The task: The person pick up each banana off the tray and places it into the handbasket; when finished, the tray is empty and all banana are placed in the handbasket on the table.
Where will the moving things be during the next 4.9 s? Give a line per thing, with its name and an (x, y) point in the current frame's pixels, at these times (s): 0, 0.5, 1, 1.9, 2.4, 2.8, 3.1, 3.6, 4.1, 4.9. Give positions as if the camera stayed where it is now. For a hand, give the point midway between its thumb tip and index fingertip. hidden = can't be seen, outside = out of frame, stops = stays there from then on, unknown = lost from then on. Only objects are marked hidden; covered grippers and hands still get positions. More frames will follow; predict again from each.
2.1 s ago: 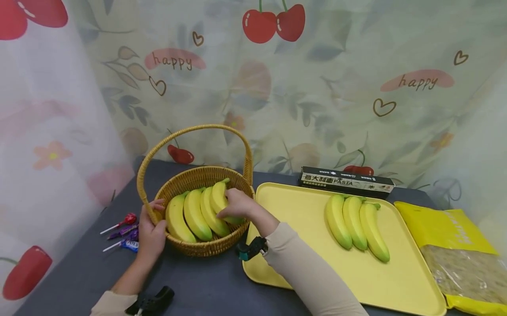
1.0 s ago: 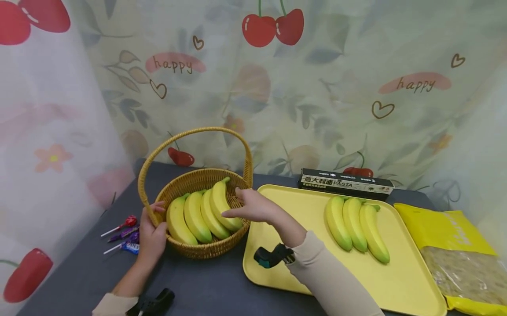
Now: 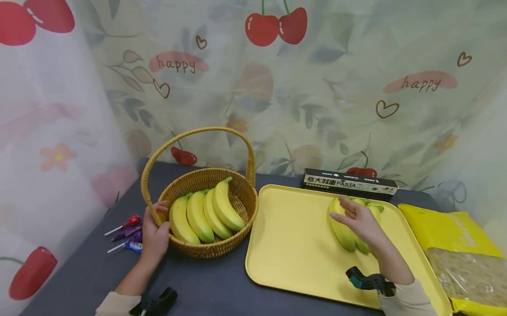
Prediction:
yellow banana: (338, 225) (337, 223) (329, 218) (324, 215) (316, 209) (303, 202) (290, 203) (260, 205) (222, 198) (209, 198)
right hand: (332, 202) (334, 210) (330, 214) (324, 217) (318, 211) (306, 206) (296, 208) (268, 209) (227, 198) (208, 192)

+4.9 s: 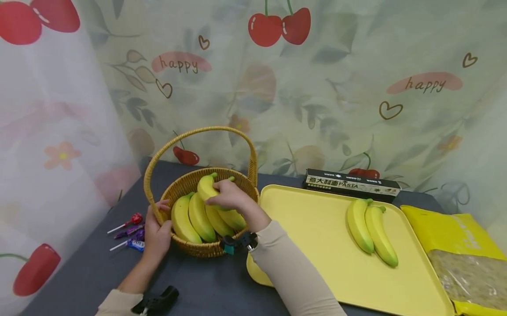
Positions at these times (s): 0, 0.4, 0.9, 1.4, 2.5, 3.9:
right hand: (210, 191) (210, 197) (208, 204) (211, 209) (232, 196) (349, 209)

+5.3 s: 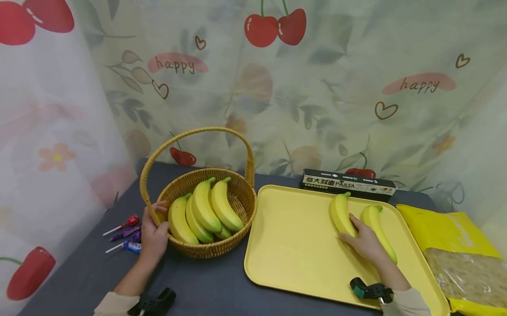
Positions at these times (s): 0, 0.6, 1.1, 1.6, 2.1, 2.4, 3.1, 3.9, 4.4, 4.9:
yellow banana: (341, 218) (334, 213) (317, 212) (287, 215) (252, 206) (232, 200) (191, 203) (185, 204) (182, 208) (187, 204)
right hand: (341, 220) (336, 215) (321, 217) (294, 221) (261, 211) (239, 205) (191, 204) (190, 205) (187, 211) (180, 216)

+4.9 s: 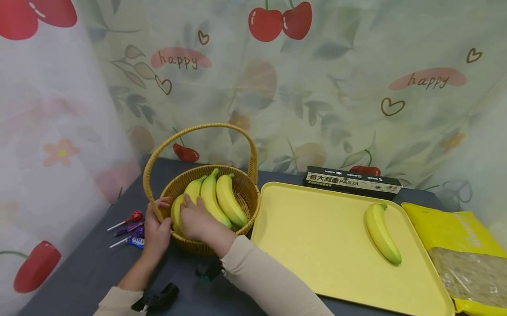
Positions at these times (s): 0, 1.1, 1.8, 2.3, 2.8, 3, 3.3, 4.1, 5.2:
yellow banana: (380, 233) (380, 233) (380, 233) (378, 232) (378, 232) (378, 232) (377, 231) (376, 227) (362, 218)
right hand: (183, 213) (276, 200) (356, 208) (377, 218) (376, 222) unknown

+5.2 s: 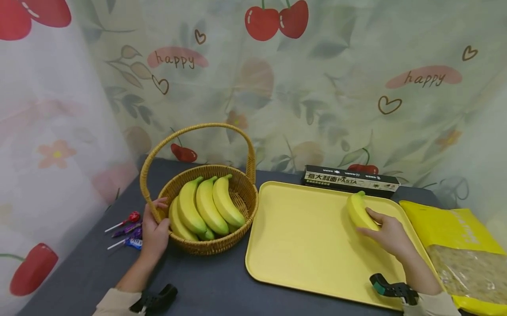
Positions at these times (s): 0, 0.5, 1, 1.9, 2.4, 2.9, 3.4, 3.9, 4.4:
yellow banana: (360, 216) (338, 210) (301, 204) (229, 197) (193, 190) (185, 188) (173, 196) (170, 200) (169, 201)
right hand: (357, 215) (337, 210) (301, 206) (231, 196) (193, 187) (184, 184) (174, 194) stops

